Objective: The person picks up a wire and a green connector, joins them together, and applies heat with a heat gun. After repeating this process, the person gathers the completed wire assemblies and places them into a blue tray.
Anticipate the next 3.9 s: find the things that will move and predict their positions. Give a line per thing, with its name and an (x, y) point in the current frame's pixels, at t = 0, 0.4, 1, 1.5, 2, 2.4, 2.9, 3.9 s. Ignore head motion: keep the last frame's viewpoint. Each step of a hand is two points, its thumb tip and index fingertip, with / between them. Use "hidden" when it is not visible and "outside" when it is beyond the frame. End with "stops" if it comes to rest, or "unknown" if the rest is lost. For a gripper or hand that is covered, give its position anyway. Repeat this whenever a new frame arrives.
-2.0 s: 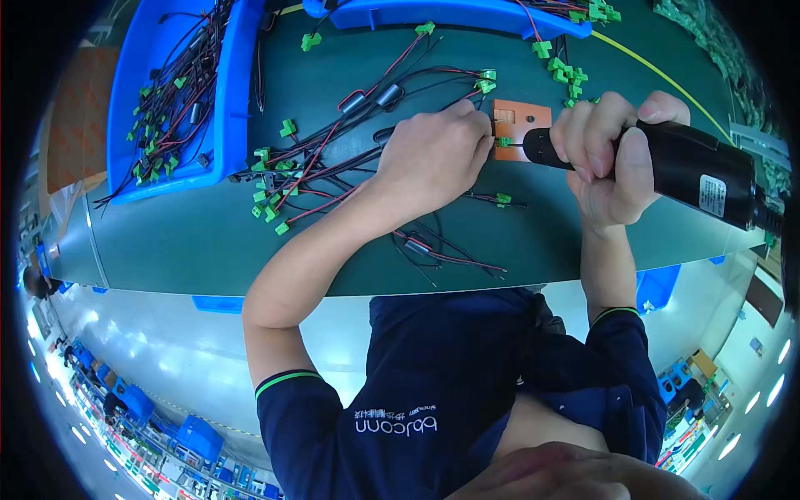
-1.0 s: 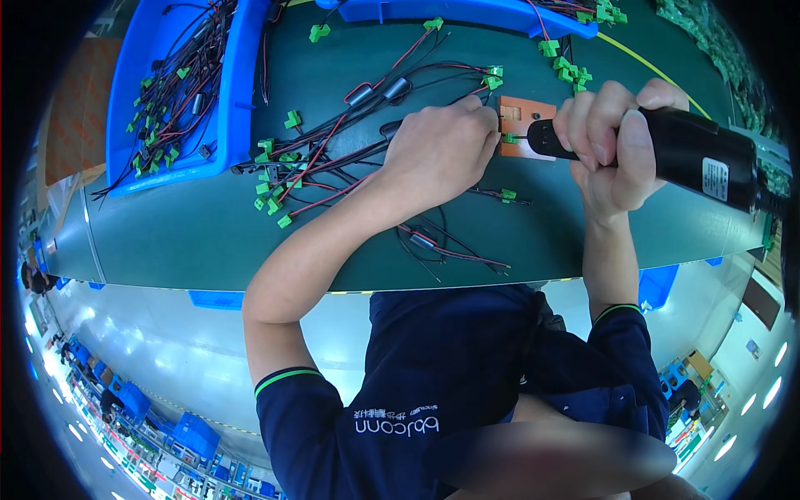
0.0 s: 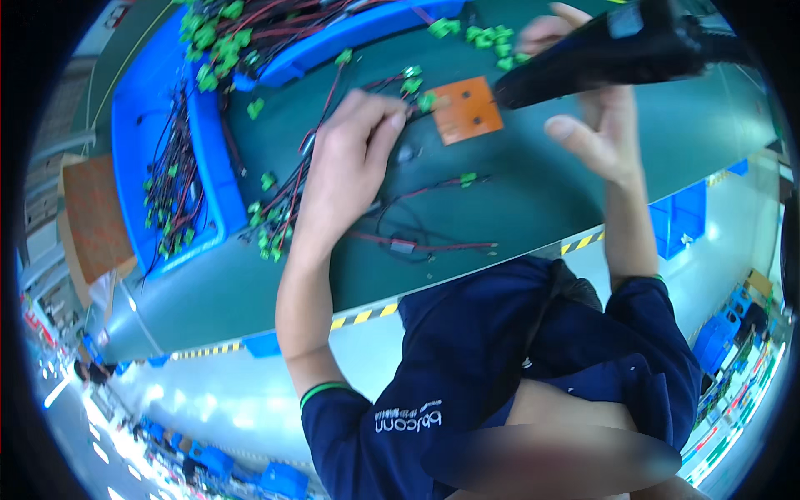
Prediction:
black electric screwdriver: (598, 56) (633, 165) stops
red and black cable with ferrite core: (401, 246) (401, 246) (402, 220) (401, 174) stops
small green connector: hidden (596, 107) (531, 34) (470, 102) (463, 114) (470, 112) (465, 120) (455, 122)
left hand: (398, 122)/(399, 113) (412, 178)/(419, 160) (456, 204)/(461, 190) (447, 146)/(452, 144) (441, 146)/(443, 147) (443, 143)/(442, 145) (447, 144)/(446, 146) (437, 132)/(431, 131)
right hand: (534, 118)/(552, 39) (597, 108)/(597, 98) (552, 34)/(514, 11) (479, 106)/(452, 91) (473, 119)/(452, 98) (475, 117)/(456, 100) (470, 126)/(455, 107) (464, 132)/(458, 116)

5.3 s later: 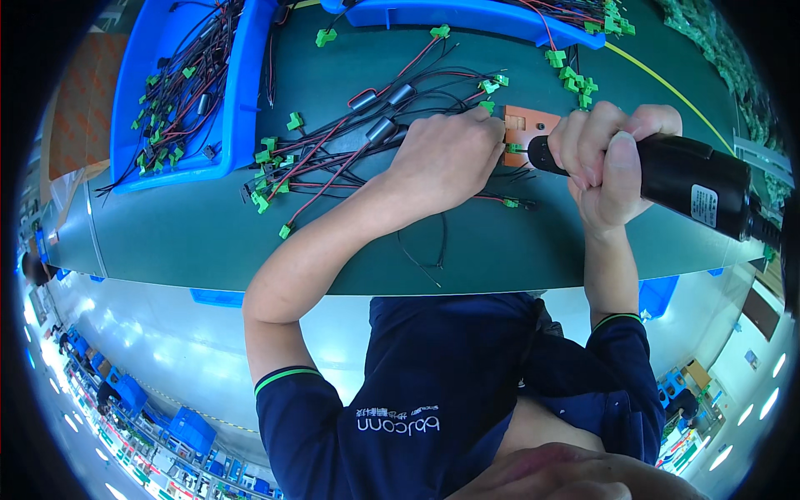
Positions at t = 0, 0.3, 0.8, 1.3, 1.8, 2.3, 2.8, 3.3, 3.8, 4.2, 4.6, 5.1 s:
black electric screwdriver: (656, 171) (653, 175) (658, 160) (646, 147) (686, 161) stops
red and black cable with ferrite core: (444, 169) (443, 169) (445, 169) (439, 166) (443, 192) (427, 209) stops
small green connector: (514, 147) (513, 148) (513, 148) (510, 149) (524, 217) stops
red and black cable with ferrite core: (364, 101) (364, 101) (364, 101) (364, 101) (364, 101) (364, 101) (375, 83) (354, 100) (374, 94) (373, 98) (362, 92) (354, 94)
left hand: (492, 146)/(485, 144) (493, 146)/(485, 144) (494, 146)/(486, 144) (493, 148)/(485, 145) (488, 201)/(494, 186) (407, 124)/(412, 111) (408, 63)/(400, 53) (409, 69)/(410, 53) (419, 73)/(418, 65) (422, 72)/(422, 63) (413, 64)/(418, 51) (450, 127)/(447, 97)
right hand: (607, 141)/(635, 127) (589, 142)/(625, 131) (614, 134)/(644, 111) (591, 115)/(609, 99) (710, 198)/(674, 130) (605, 121)/(611, 119) (606, 132)/(609, 127) (610, 117)/(613, 113) (608, 121)/(612, 122) (609, 130)/(611, 121) (611, 128)/(610, 118) (609, 122)/(613, 122)

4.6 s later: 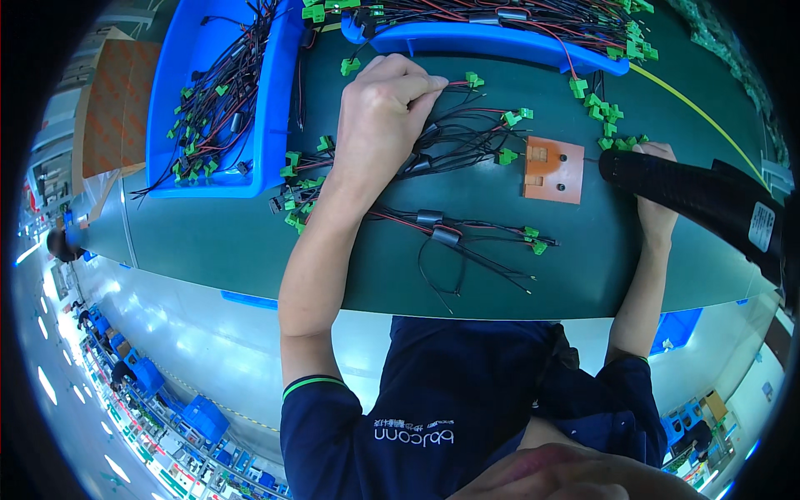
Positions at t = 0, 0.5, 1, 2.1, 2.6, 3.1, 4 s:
left hand: (437, 91)/(442, 79) (471, 157)/(469, 127) (457, 167)/(474, 143) (456, 177)/(468, 166) (479, 240)/(490, 226) (478, 241)/(489, 229) (446, 214)/(455, 207)
right hand: (637, 156)/(636, 146) (634, 150)/(638, 150) (631, 149)/(636, 149) (632, 150)/(635, 149) (625, 146)/(630, 142) (630, 157)/(632, 151) (725, 216)/(722, 200)

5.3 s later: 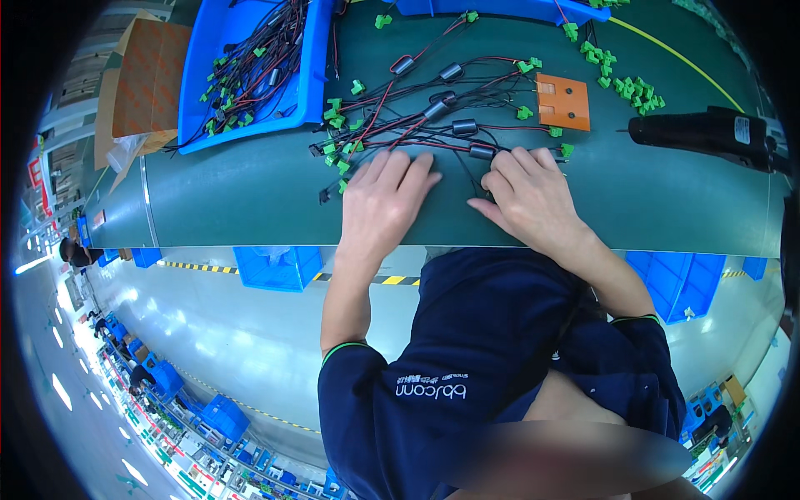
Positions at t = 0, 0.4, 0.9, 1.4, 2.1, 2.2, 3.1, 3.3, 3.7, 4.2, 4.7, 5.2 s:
red and black cable with ferrite core: (402, 65) (402, 65) (454, 81) hidden hidden hidden hidden hidden hidden hidden hidden hidden
bundle of cables with green connectors at both ends: (444, 122) (452, 115) (460, 109) (457, 134) (465, 141) (466, 141) (458, 126) (459, 126) (456, 132) (460, 137) (461, 131) (476, 180)
left hand: (428, 175)/(424, 160) (407, 121)/(398, 106) (429, 97)/(431, 80) (419, 147)/(415, 127) (438, 162)/(437, 128) (435, 160)/(436, 130) (421, 142)/(414, 124) (421, 142)/(413, 125) (445, 158)/(421, 132) (451, 148)/(421, 131) (436, 151)/(428, 116) (448, 205)/(444, 166)
right hand: (488, 199)/(497, 189) (520, 162)/(532, 139) (511, 144)/(507, 102) (509, 155)/(485, 103) (517, 141)/(500, 113) (520, 137)/(499, 113) (525, 148)/(541, 129) (530, 168)/(542, 155) (520, 145)/(523, 139) (526, 166)/(525, 138) (506, 139)/(501, 112) (517, 196)/(541, 166)

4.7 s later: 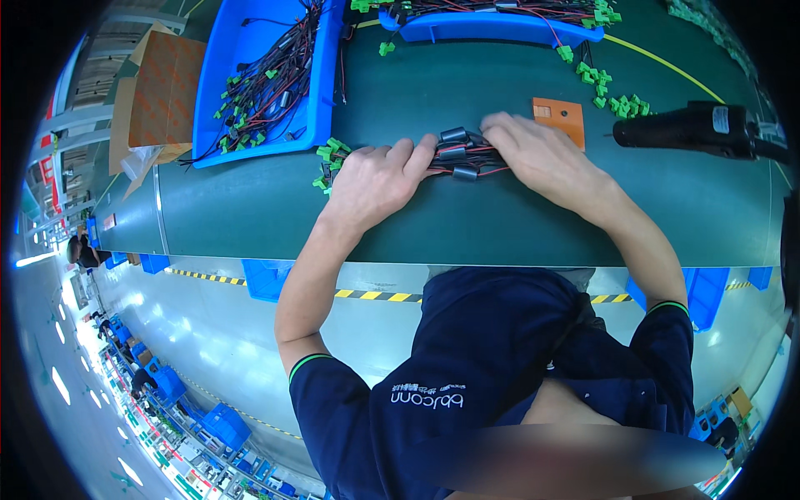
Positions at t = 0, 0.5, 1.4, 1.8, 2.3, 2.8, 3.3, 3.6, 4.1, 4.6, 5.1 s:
bundle of cables with green connectors at both ends: (458, 154) (473, 200) hidden outside hidden hidden hidden hidden hidden hidden hidden
bundle of cables with bare wire ends: (265, 92) (265, 92) (265, 92) (265, 92) (265, 92) (265, 92) (265, 92) (265, 92) (216, 49) (158, 57) (109, 69)
left hand: (434, 173)/(426, 140) (444, 224)/(441, 187) unknown
right hand: (500, 161)/(495, 135) (510, 215)/(533, 186) unknown

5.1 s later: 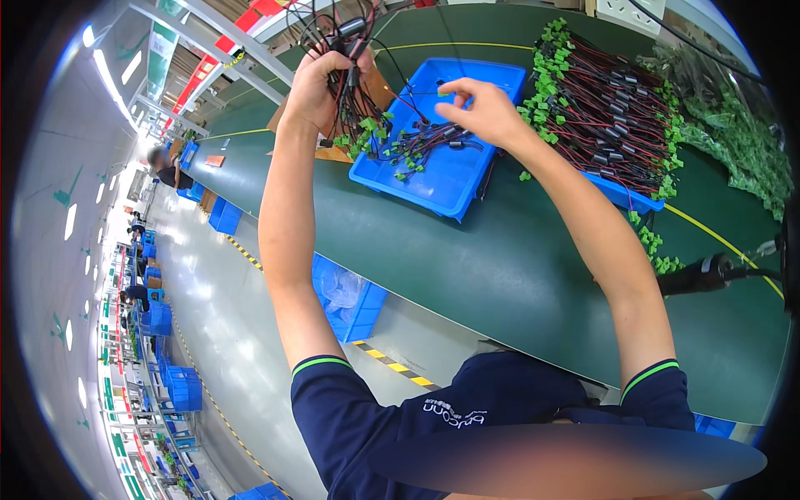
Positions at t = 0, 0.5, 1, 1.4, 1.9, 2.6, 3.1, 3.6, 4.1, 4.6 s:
bundle of cables with bare wire ends: (349, 75) (349, 91) (384, 99) (383, 86) (415, 112) (519, 283) (523, 279) (522, 278) (535, 280) (535, 280)
red and black cable with ferrite core: hidden (458, 115) (433, 104) (433, 84) (438, 100) hidden hidden hidden hidden hidden
left hand: (346, 61)/(355, 55) (357, 99)/(366, 78) (397, 109)/(403, 89) (391, 85)/(404, 67) (419, 124)/(433, 114) (484, 305)/(508, 259) (483, 294)/(498, 275) (485, 286)/(498, 264) (523, 266)/(530, 248) (530, 259)/(534, 254)
right hand: (440, 111)/(441, 100) (451, 83)/(448, 82) (428, 63)/(419, 64) (411, 30)/(403, 36) (461, 55)/(447, 47) (542, 325)/(556, 276) (547, 317)/(566, 292) (542, 330)/(548, 295) (655, 268)/(665, 259) (649, 267)/(653, 258)

